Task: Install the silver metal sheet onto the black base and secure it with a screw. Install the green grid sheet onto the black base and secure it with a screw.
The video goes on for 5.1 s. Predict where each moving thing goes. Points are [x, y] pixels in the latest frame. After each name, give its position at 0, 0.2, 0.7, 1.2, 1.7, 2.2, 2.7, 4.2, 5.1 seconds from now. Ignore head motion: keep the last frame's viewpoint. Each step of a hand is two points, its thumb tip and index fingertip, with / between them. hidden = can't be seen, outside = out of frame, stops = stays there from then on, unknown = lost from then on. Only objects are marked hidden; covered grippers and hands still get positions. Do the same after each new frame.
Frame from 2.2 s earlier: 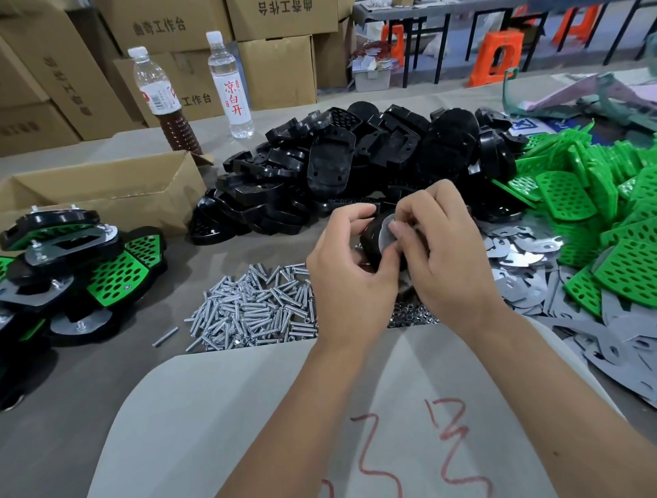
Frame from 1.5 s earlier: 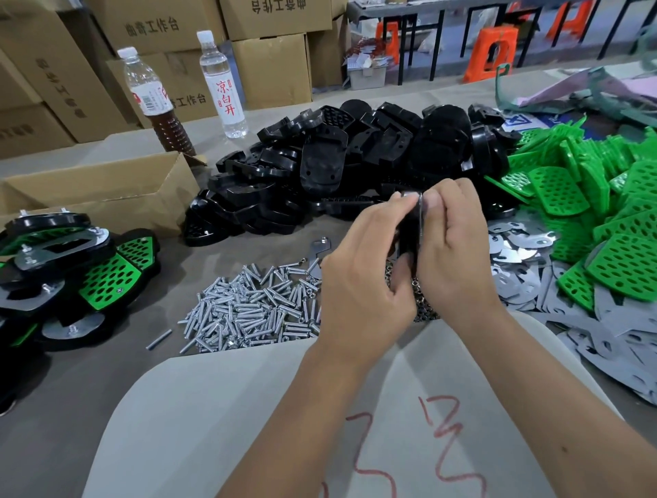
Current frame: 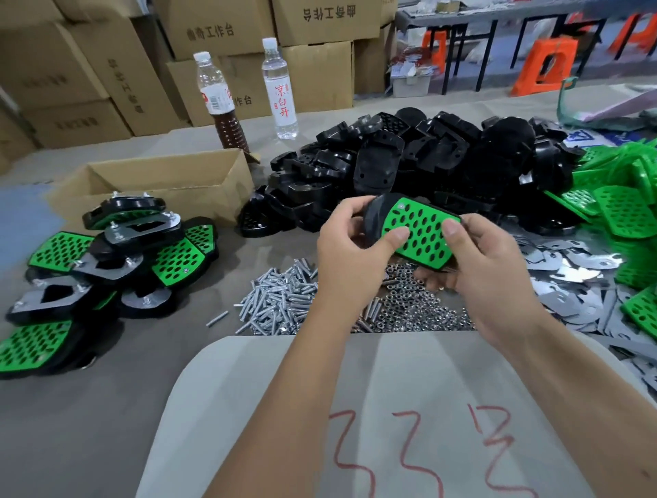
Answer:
black base assembled with silver plate and green grid: [413, 230] [362, 224] [155, 225] [162, 222] [169, 219] stops
black plastic base: hidden hidden hidden hidden [343, 199] [380, 177] [576, 230] [390, 243] [393, 244]
green grid sheet: hidden hidden hidden hidden hidden hidden hidden [429, 242] [449, 236]
left hand: [398, 234]/[380, 210] [343, 229]/[325, 198] [140, 253]/[109, 205] [198, 241]/[196, 207] [305, 200]/[297, 205] [309, 210]/[304, 195] [562, 249]/[552, 224] [374, 229]/[383, 239] [371, 238]/[369, 244]
right hand: [447, 221]/[432, 232] [376, 233]/[384, 231] [166, 223]/[129, 212] [248, 199]/[255, 167] [323, 203]/[348, 187] [416, 181]/[400, 200] outside/[618, 242] [427, 235]/[419, 210] [455, 225]/[445, 207]

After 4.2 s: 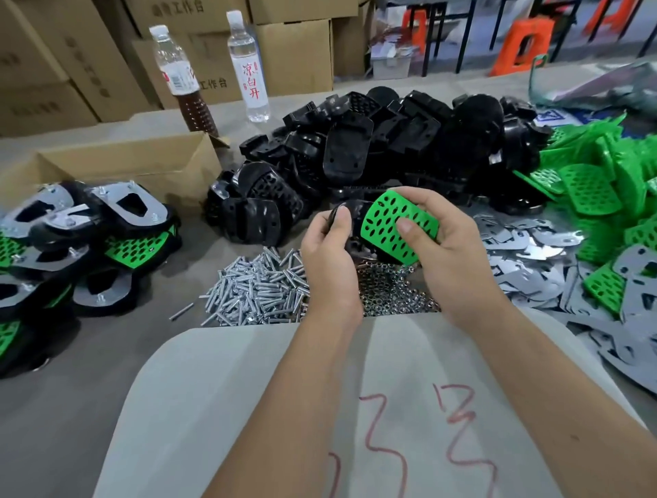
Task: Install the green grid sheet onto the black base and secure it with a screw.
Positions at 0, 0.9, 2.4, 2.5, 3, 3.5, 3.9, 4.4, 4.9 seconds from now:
black plastic base: [361, 228] [365, 229] [376, 235] [374, 234] [384, 234] [389, 230] [383, 238] stops
green grid sheet: [399, 226] [420, 219] [401, 237] [398, 236] [407, 234] [413, 230] [401, 239] stops
left hand: [345, 213]/[355, 224] [342, 223]/[340, 229] [383, 218]/[369, 230] [381, 226]/[363, 231] [376, 219]/[368, 223] [386, 230]/[386, 226] [366, 209]/[386, 229] [363, 211]/[376, 233] [368, 204]/[376, 240]
right hand: [398, 219]/[389, 192] [426, 207]/[415, 189] [387, 222]/[413, 215] [383, 222]/[427, 210] [397, 225]/[410, 214] [406, 221]/[414, 213] [395, 227]/[407, 221] [398, 226]/[399, 229] [411, 217]/[396, 222]

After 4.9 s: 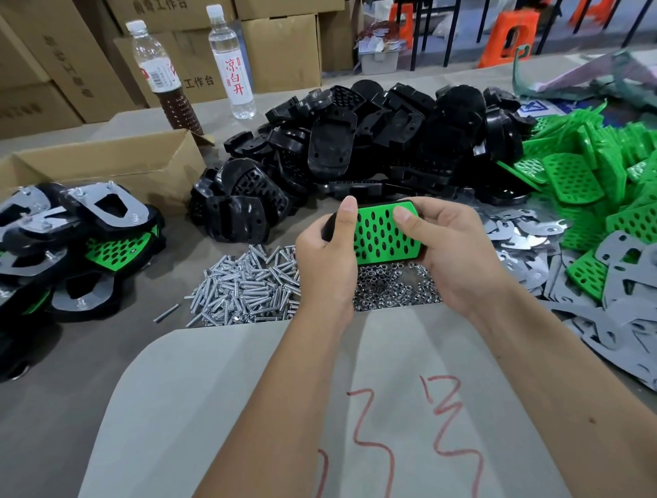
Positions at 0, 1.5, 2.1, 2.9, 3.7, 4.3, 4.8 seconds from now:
black plastic base: [368, 232] [372, 243] [358, 231] [364, 218] [358, 220] [243, 208] [275, 214]
green grid sheet: [385, 233] [387, 245] [368, 231] [378, 217] [372, 220] [252, 212] [281, 219]
left hand: [352, 198]/[362, 234] [368, 206]/[384, 224] [334, 201]/[348, 221] [352, 218]/[356, 216] [339, 222]/[347, 217] [244, 198]/[243, 199] [281, 203]/[275, 194]
right hand: [396, 210]/[382, 215] [390, 195]/[402, 237] [390, 220]/[386, 239] [410, 214]/[391, 219] [403, 214]/[394, 226] [302, 229]/[305, 243] [326, 258]/[330, 262]

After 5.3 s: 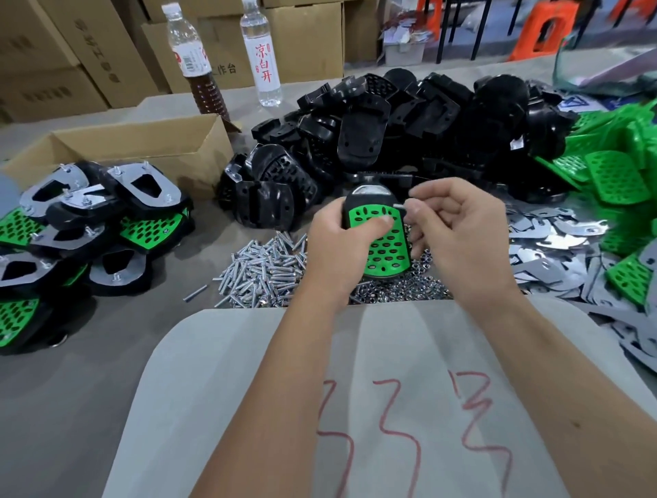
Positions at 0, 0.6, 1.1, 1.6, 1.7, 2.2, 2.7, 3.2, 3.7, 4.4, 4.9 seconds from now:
black plastic base: [375, 232] [381, 233] [385, 227] [323, 209] [321, 208] [324, 209] [382, 216] [382, 216] [370, 209] [364, 205] [382, 205]
green grid sheet: [379, 240] [386, 246] [387, 239] [328, 214] [326, 214] [328, 214] [389, 231] [388, 233] [377, 212] [369, 213] [385, 214]
silver screw: [399, 206] [395, 213] [362, 198] [330, 184] [328, 183] [330, 184] [343, 185] [357, 185] [370, 186] [372, 181] [397, 184]
silver screw: hidden hidden hidden hidden hidden hidden [388, 206] [382, 209] [366, 203] [345, 196] [364, 194]
left hand: [387, 221]/[384, 208] [396, 225]/[386, 223] [401, 219]/[398, 196] [328, 196]/[324, 189] [324, 195]/[321, 189] [326, 202]/[323, 189] [392, 211]/[382, 191] [388, 220]/[376, 226] [347, 193]/[363, 205] [364, 221]/[366, 194] [378, 224]/[366, 201]
right hand: [413, 204]/[408, 200] [399, 209]/[403, 221] [405, 194]/[412, 213] [369, 255]/[376, 237] [364, 255]/[369, 235] [361, 254]/[366, 242] [401, 197]/[404, 196] [383, 209]/[391, 214] [447, 176]/[424, 200] [400, 204]/[409, 195] [397, 210]/[400, 187]

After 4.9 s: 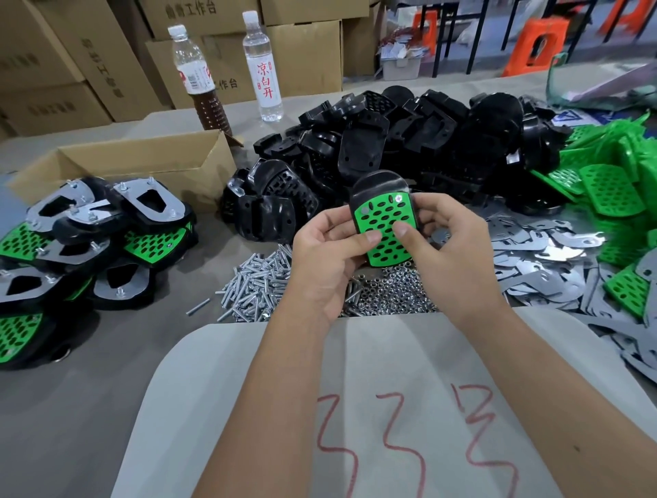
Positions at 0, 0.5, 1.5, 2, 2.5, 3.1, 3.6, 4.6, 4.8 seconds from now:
black plastic base: [383, 219] [389, 206] [229, 191] [261, 190] [390, 222] [403, 236] [409, 239] [389, 221] [384, 221]
green grid sheet: [386, 228] [391, 210] [238, 194] [269, 193] [396, 228] [408, 244] [415, 249] [395, 230] [397, 231]
silver screw: [397, 198] [339, 187] [225, 166] [256, 165] hidden hidden hidden hidden hidden
silver screw: [364, 208] [312, 202] [206, 189] [236, 187] hidden hidden hidden hidden hidden
silver screw: hidden hidden [292, 221] [283, 230] [274, 239] stops
silver screw: hidden hidden hidden hidden [420, 210] [409, 214] [406, 216] [384, 209] hidden
left hand: [379, 238]/[367, 215] [376, 233]/[372, 210] [237, 203]/[214, 207] [266, 202]/[243, 206] [385, 230]/[362, 220] [400, 242]/[385, 222] [411, 241]/[396, 219] [394, 229]/[377, 209] [385, 227]/[370, 211]
right hand: [397, 223]/[400, 202] [385, 214]/[396, 223] [305, 219]/[309, 204] [321, 250]/[333, 245] [429, 191]/[426, 200] [420, 201]/[411, 198] [418, 201]/[408, 200] [397, 209]/[394, 209] [384, 213]/[372, 221]

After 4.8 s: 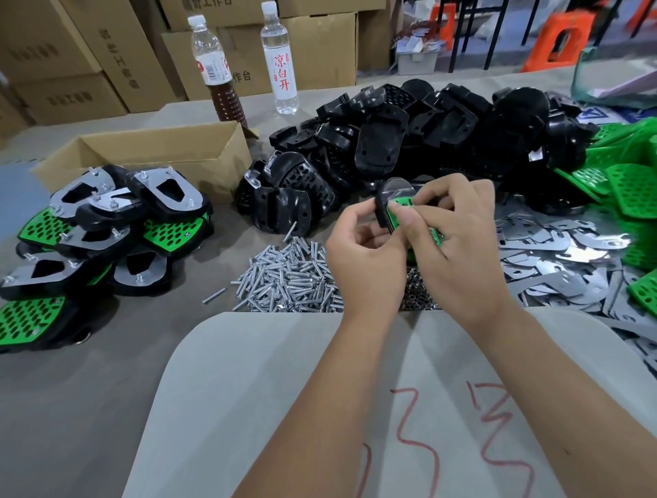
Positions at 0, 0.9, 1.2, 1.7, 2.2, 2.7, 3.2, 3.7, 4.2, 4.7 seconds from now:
black plastic base: [402, 216] [347, 194] [377, 208] [371, 206] [383, 212] [388, 205] [387, 204] [376, 224] [387, 222] [376, 216]
green grid sheet: [415, 226] [352, 200] [381, 214] [377, 213] [389, 220] [392, 212] [391, 210] hidden hidden hidden
silver screw: hidden hidden [404, 219] [397, 237] [396, 246] hidden hidden hidden hidden hidden
left hand: [402, 222]/[387, 206] [342, 204]/[323, 192] [376, 220]/[356, 199] [373, 222]/[351, 195] [385, 228]/[365, 196] [382, 222]/[364, 197] [377, 223]/[374, 208] [347, 200]/[370, 213] [350, 200]/[385, 220] [353, 215]/[374, 219]
right hand: [403, 208]/[390, 215] [407, 217]/[412, 235] [418, 218]/[405, 213] [404, 235]/[408, 241] [401, 241]/[405, 245] [402, 223]/[414, 223] [402, 233]/[413, 216] [394, 248]/[393, 226] [382, 231]/[402, 213] [378, 243]/[394, 220]

